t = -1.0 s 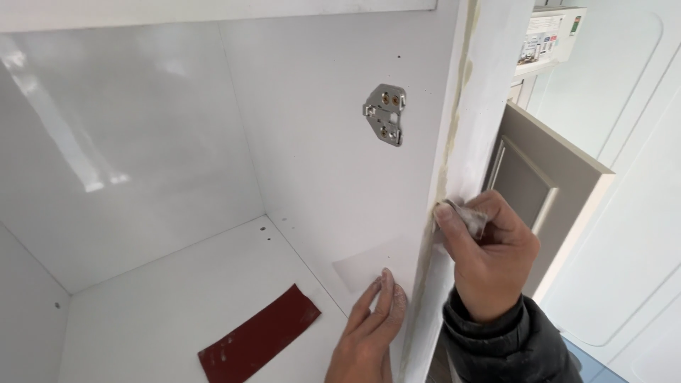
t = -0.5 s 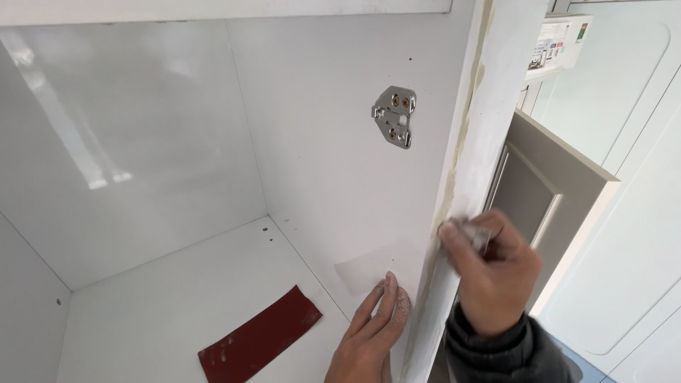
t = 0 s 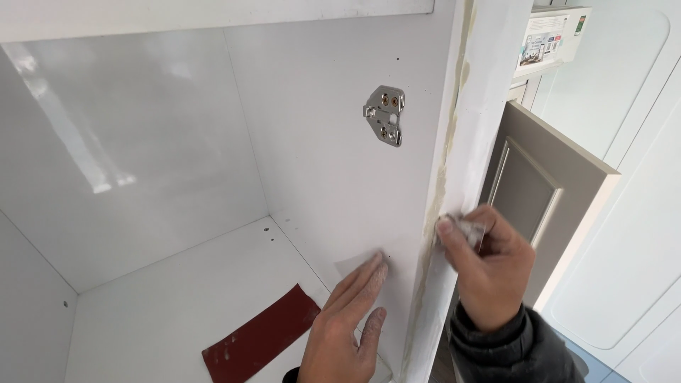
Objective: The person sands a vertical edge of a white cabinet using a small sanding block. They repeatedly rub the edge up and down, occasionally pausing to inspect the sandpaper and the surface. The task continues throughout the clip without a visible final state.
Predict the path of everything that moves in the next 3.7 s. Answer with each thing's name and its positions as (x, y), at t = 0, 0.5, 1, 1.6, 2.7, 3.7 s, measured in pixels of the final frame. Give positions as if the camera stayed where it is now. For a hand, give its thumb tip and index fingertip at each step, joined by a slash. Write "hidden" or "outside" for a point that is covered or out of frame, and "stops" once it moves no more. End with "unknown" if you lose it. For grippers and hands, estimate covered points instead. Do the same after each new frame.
small folded gray-white sandpaper: (467, 231) (466, 217) (461, 228) (455, 235) (464, 205) (457, 217)
right hand: (442, 223)/(458, 250) (441, 208)/(465, 237) (434, 220)/(447, 239) (431, 226)/(449, 249) (439, 197)/(455, 217) (436, 207)/(458, 240)

